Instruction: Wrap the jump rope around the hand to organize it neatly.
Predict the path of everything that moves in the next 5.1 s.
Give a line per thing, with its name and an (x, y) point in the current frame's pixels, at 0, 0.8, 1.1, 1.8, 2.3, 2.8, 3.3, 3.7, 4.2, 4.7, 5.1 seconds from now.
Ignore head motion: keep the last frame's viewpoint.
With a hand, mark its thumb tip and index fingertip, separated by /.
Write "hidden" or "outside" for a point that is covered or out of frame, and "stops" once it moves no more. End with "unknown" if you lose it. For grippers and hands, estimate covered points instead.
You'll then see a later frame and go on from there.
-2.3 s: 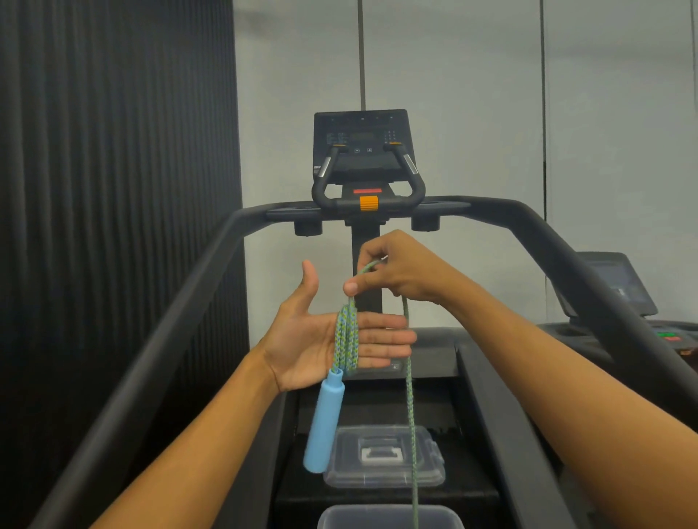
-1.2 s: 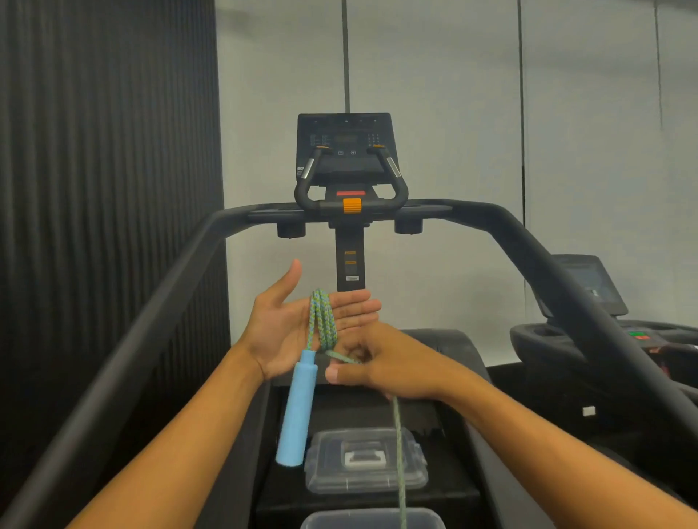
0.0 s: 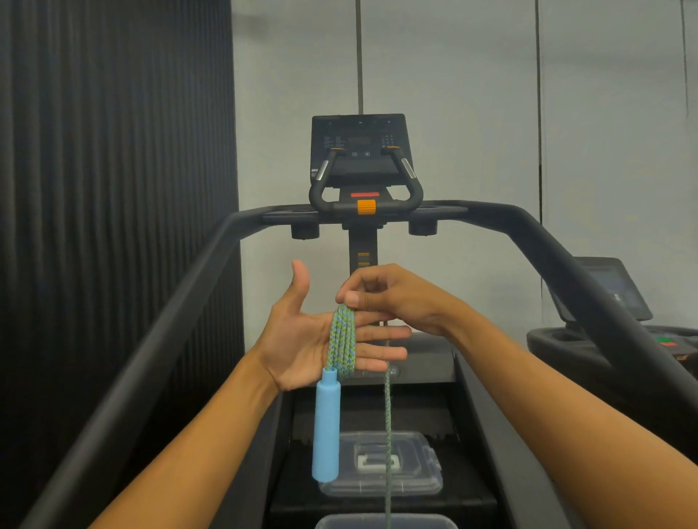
green jump rope with blue handles: (342, 340) (355, 335) (342, 321) (344, 335) (349, 343) (345, 324) (336, 321) (347, 328) (360, 346) (350, 345) (345, 343)
left hand: (308, 262)/(399, 313) (315, 260)/(420, 313) (301, 249)/(395, 287) (318, 270)/(389, 309) (312, 268)/(403, 320) (309, 255)/(402, 296) (295, 259)/(374, 287) (316, 267)/(384, 298) (329, 274)/(405, 316) (316, 274)/(395, 316) (315, 269)/(398, 306)
right hand: (345, 297)/(340, 302) (365, 302)/(356, 315) (351, 358)/(342, 373) (353, 332)/(367, 344) (358, 287)/(361, 298) (358, 309)/(341, 319) (349, 359)/(352, 380) (351, 354)/(370, 364) (358, 292)/(370, 301) (353, 276)/(359, 287) (358, 294)/(362, 304)

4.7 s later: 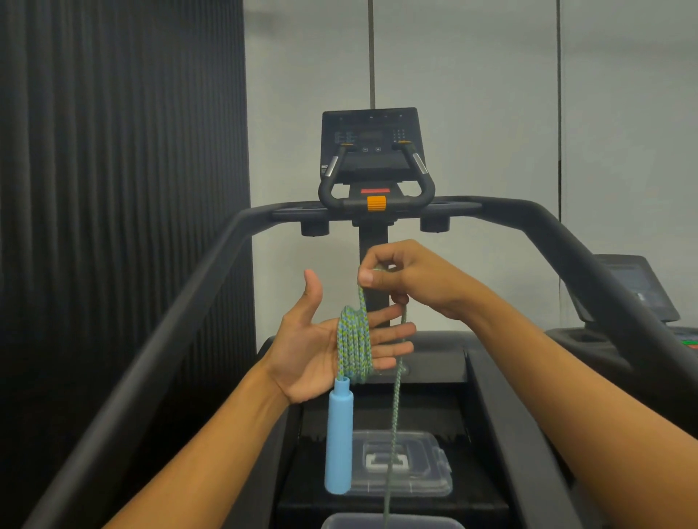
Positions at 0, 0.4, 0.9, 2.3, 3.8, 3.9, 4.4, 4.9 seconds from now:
green jump rope with blue handles: (353, 346) (349, 344) (346, 328) (350, 347) (347, 342) (352, 344) (352, 346) (349, 335)
left hand: (319, 273)/(402, 316) (316, 268)/(404, 307) (307, 268)/(386, 289) (319, 279)/(404, 323) (318, 276)/(391, 312) (321, 278)/(394, 315) (318, 277)/(402, 319) (314, 264)/(402, 315)
right hand: (357, 275)/(364, 286) (363, 293)/(367, 303) (350, 361)/(343, 377) (351, 294)/(356, 303) (352, 316)/(360, 335) (353, 300)/(361, 314) (358, 297)/(361, 306) (369, 305)/(363, 315)

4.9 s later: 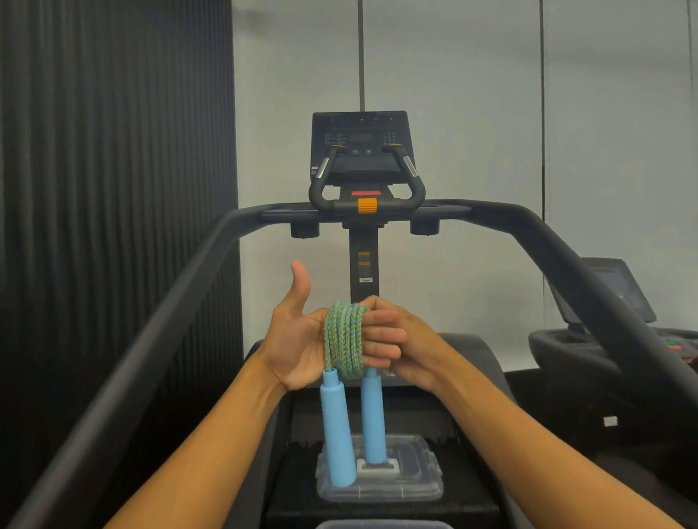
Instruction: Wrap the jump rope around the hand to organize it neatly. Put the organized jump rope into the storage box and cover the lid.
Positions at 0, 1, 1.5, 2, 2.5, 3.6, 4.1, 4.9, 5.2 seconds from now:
green jump rope with blue handles: (345, 340) (339, 318) (342, 309) (346, 313) (353, 313) (391, 472) outside outside outside
left hand: (309, 267)/(398, 319) (366, 337)/(371, 336) (360, 321)/(359, 341) (365, 318)/(368, 326) (347, 313)/(348, 311) (378, 467)/(377, 473) outside outside outside
right hand: (364, 309)/(358, 319) (350, 318)/(342, 327) (357, 326)/(357, 323) (363, 326)/(361, 315) (361, 321)/(356, 323) (387, 466)/(385, 470) outside outside outside

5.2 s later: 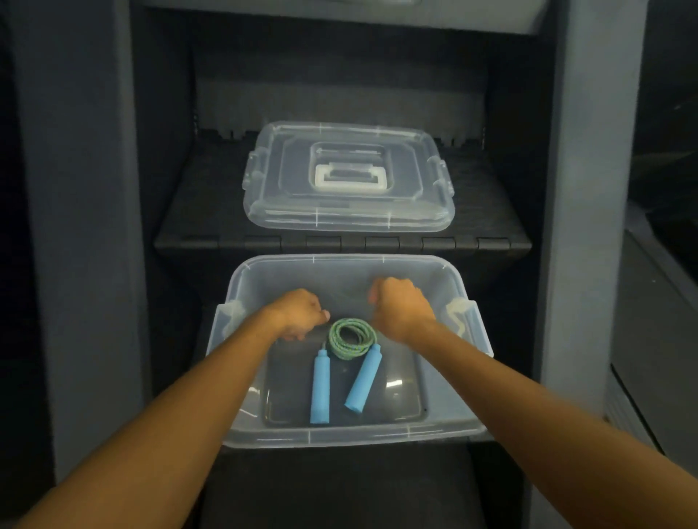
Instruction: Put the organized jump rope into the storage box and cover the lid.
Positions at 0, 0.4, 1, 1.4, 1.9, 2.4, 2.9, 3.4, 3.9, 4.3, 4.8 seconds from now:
clear plastic lid with white handle: (349, 177) (349, 177) (351, 180) (355, 196) (345, 307) (354, 352) (356, 349) (354, 348) (354, 343) stops
left hand: (328, 313)/(318, 327) (314, 190)/(302, 195) (290, 172)/(256, 154) (285, 175)/(259, 155) (262, 311)/(229, 258) (278, 355)/(244, 303) (278, 360)/(249, 304) (340, 384)/(308, 299) (339, 383)/(315, 301) (340, 384)/(318, 302) (278, 332)/(243, 277)
right hand: (384, 310)/(377, 304) (383, 181)/(386, 159) (386, 176)/(416, 150) (392, 199)/(426, 164) (398, 303)/(435, 246) (403, 345)/(437, 292) (408, 342)/(442, 290) (431, 331)/(458, 279) (453, 329)/(483, 321) (460, 326)/(479, 298) (464, 329)/(476, 301)

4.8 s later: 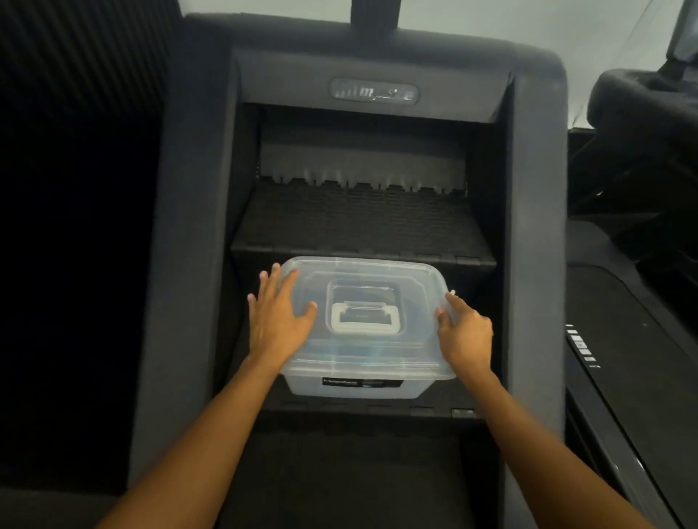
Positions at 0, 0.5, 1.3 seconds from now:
left hand: (315, 302)/(293, 265) (307, 301)/(276, 286) (288, 300)/(282, 292)

